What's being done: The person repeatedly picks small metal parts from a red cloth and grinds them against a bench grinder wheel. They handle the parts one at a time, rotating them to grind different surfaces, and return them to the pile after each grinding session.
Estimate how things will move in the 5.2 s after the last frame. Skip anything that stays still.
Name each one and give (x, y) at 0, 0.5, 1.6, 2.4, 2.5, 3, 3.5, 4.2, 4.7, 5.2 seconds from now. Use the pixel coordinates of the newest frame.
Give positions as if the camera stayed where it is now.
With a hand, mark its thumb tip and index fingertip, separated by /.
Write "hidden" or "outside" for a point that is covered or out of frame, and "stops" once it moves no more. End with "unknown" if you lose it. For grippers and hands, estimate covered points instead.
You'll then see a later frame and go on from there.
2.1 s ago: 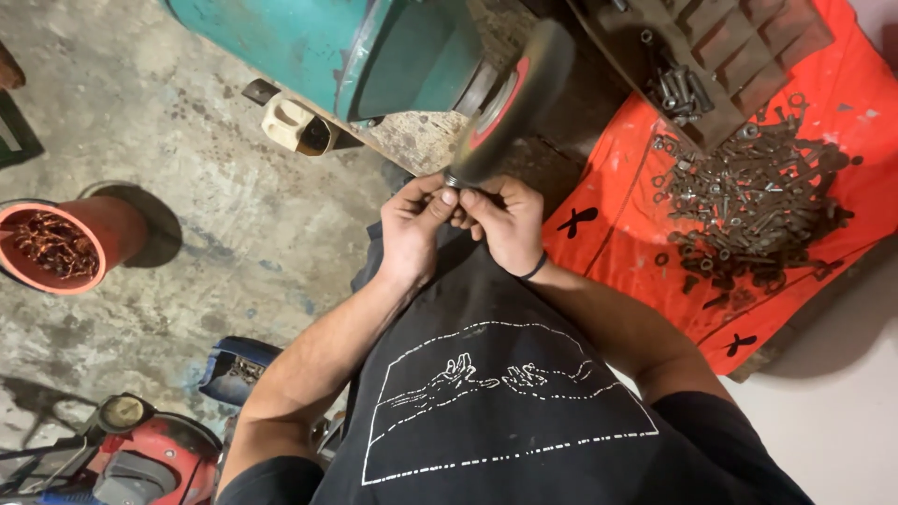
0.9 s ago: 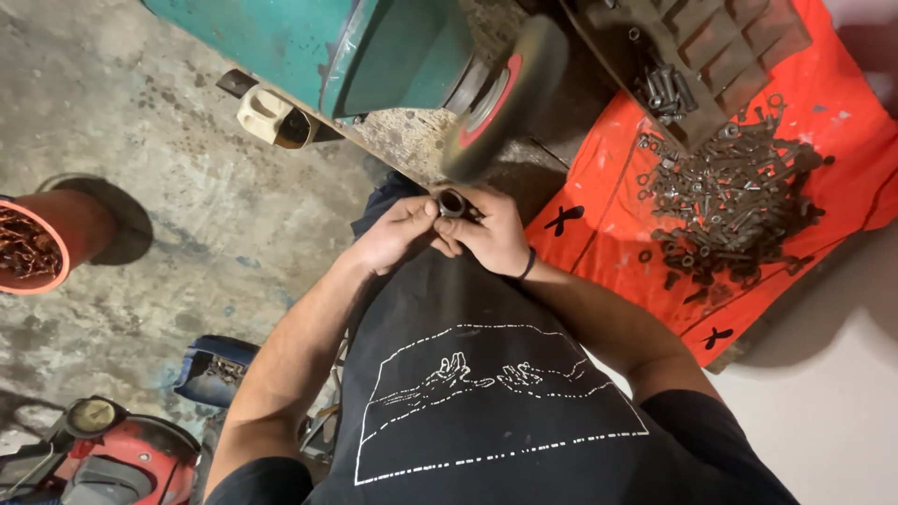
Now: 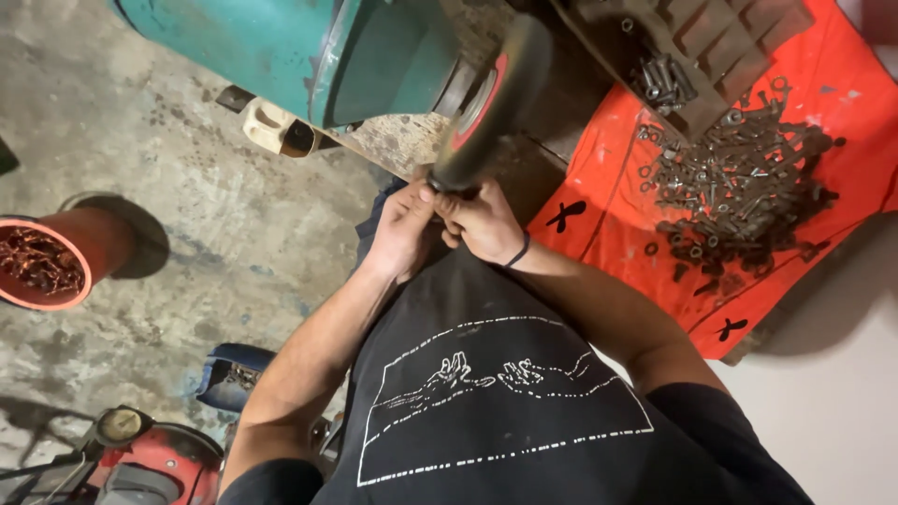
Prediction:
short shiny metal sleeve: (436, 182) (450, 230) (410, 233) (336, 203) (334, 197) hidden hidden hidden hidden hidden
flat rusty metal strip: hidden hidden hidden hidden hidden hidden hidden hidden (668, 185) (653, 259)
left hand: (425, 189)/(451, 208) (433, 240)/(454, 239) (398, 237)/(411, 229) (339, 194)/(335, 192) (341, 191)/(333, 194) (374, 197)/(383, 206) (376, 222)/(380, 209) (557, 288)/(572, 279) (575, 265)/(576, 241) (641, 268)/(643, 246)
right hand: (437, 193)/(431, 193) (449, 238)/(430, 209) (415, 299)/(391, 252) (481, 263)/(475, 237) (485, 264)/(481, 239) (472, 265)/(471, 237) (485, 238)/(483, 204) (678, 179)/(695, 158) (668, 179)/(685, 181) (662, 259)/(679, 264)

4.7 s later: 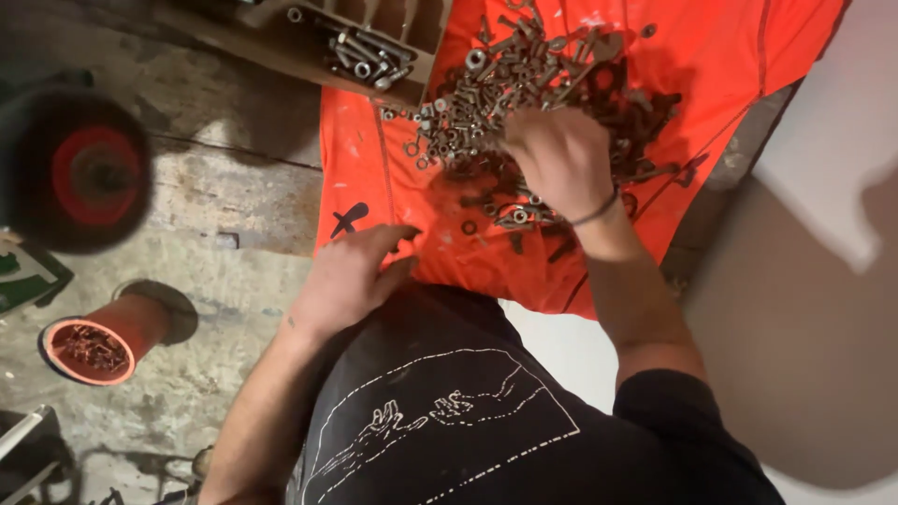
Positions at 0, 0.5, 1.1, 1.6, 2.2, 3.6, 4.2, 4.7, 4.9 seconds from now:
flat rusty metal strip: (502, 142) (447, 252) (409, 262) (340, 267) (228, 323) (257, 227) (244, 237) (234, 308) (260, 277)
left hand: (413, 269)/(416, 241) (437, 267)/(434, 242) (374, 256)/(391, 276) (325, 283)/(336, 262) (220, 332)/(219, 319) (239, 232)/(251, 236) (238, 245)/(248, 252) (198, 311)/(220, 303) (243, 289)/(260, 300)
right hand: (503, 135)/(518, 130) (468, 245)/(466, 252) (435, 262)/(435, 278) (363, 254)/(378, 273) (237, 331)/(246, 317) (275, 212)/(283, 227) (262, 226)/(264, 236) (248, 308)/(264, 299) (271, 282)/(293, 281)

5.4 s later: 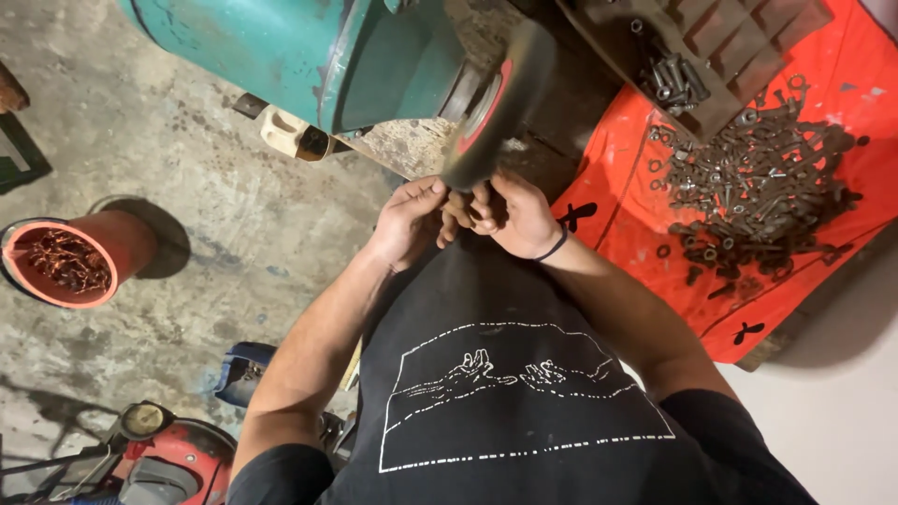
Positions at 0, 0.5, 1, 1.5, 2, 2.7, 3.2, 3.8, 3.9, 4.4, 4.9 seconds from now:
flat rusty metal strip: (460, 187) (455, 185) (448, 185) (436, 181) (439, 178) (446, 175) (453, 171) (439, 210) (436, 211) (440, 206) (452, 192)
left hand: (440, 184)/(459, 202) (436, 181)/(455, 199) (420, 186)/(426, 204) (412, 184)/(420, 205) (417, 181)/(425, 203) (425, 180)/(434, 204) (431, 172)/(437, 194) (420, 225)/(413, 223) (420, 223)/(416, 214) (439, 221)/(441, 199) (438, 205)/(443, 192)
right hand: (499, 170)/(487, 198) (496, 162)/(485, 191) (482, 174)/(469, 183) (472, 173)/(457, 201) (475, 170)/(462, 191) (483, 164)/(475, 198) (486, 159)/(478, 198) (471, 184)/(449, 208) (457, 193)/(459, 214) (460, 202)/(461, 208) (486, 188)/(465, 209)

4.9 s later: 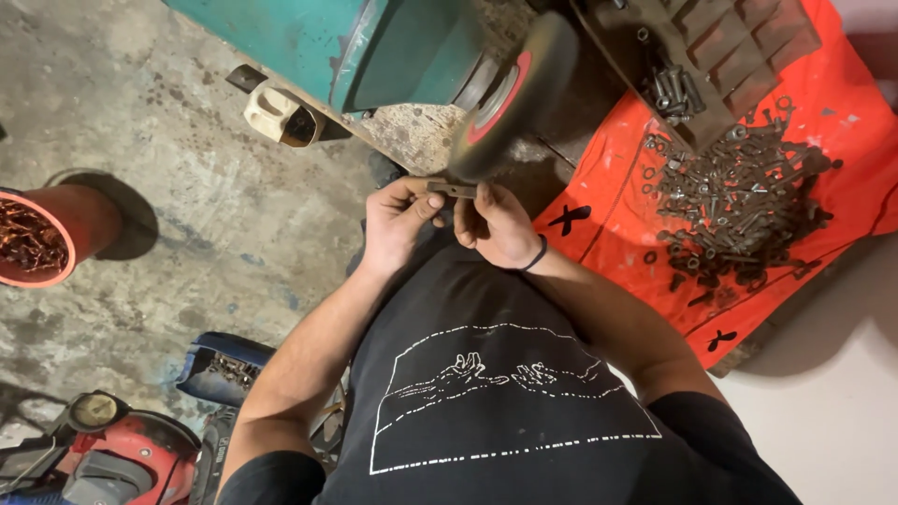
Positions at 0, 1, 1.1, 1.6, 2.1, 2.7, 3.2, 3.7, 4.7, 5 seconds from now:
flat rusty metal strip: (452, 188) (457, 175) (457, 175) (471, 179) (477, 178) (455, 174) (468, 177) (477, 179) (450, 185) (454, 180)
left hand: (437, 200)/(442, 187) (444, 179)/(440, 186) (446, 180)/(440, 190) (460, 181)/(444, 186) (468, 178)/(449, 189) (444, 176)/(434, 180) (458, 180)/(440, 184) (466, 179)/(447, 193) (430, 182)/(426, 199) (432, 171)/(436, 199)
right hand: (486, 187)/(463, 206) (488, 172)/(481, 197) (490, 168)/(484, 195) (500, 172)/(501, 197) (509, 167)/(512, 192) (488, 165)/(487, 192) (498, 171)/(498, 198) (505, 171)/(506, 199) (479, 178)/(478, 198) (488, 173)/(469, 194)

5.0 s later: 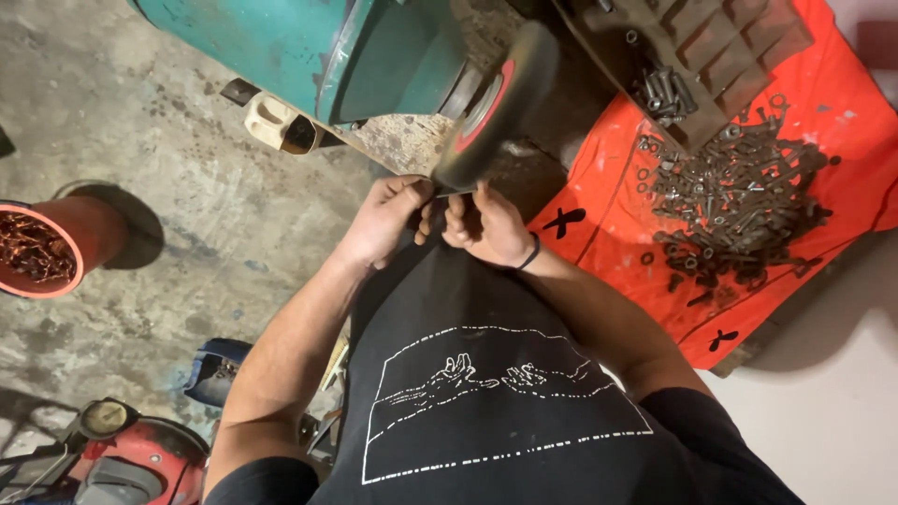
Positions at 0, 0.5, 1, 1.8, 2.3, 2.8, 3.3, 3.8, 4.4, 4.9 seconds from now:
flat rusty metal strip: (450, 191) (450, 185) (448, 187) (449, 174) (445, 173) (438, 197) (436, 187) (433, 184) (443, 186) hidden
left hand: (427, 183)/(432, 210) (429, 178)/(433, 212) (424, 173)/(427, 207) (429, 174)/(441, 197) (427, 171)/(425, 201) (409, 190)/(409, 218) (414, 204)/(412, 207) (431, 203)/(421, 199) (446, 201)/(440, 190) (453, 197)/(443, 189)
right hand: (484, 183)/(466, 203) (490, 180)/(474, 221) (482, 179)/(466, 221) (477, 168)/(446, 212) (469, 163)/(442, 200) (462, 187)/(434, 196) (442, 192)/(435, 191) (446, 181)/(435, 180) (449, 185)/(443, 179) (459, 176)/(444, 167)

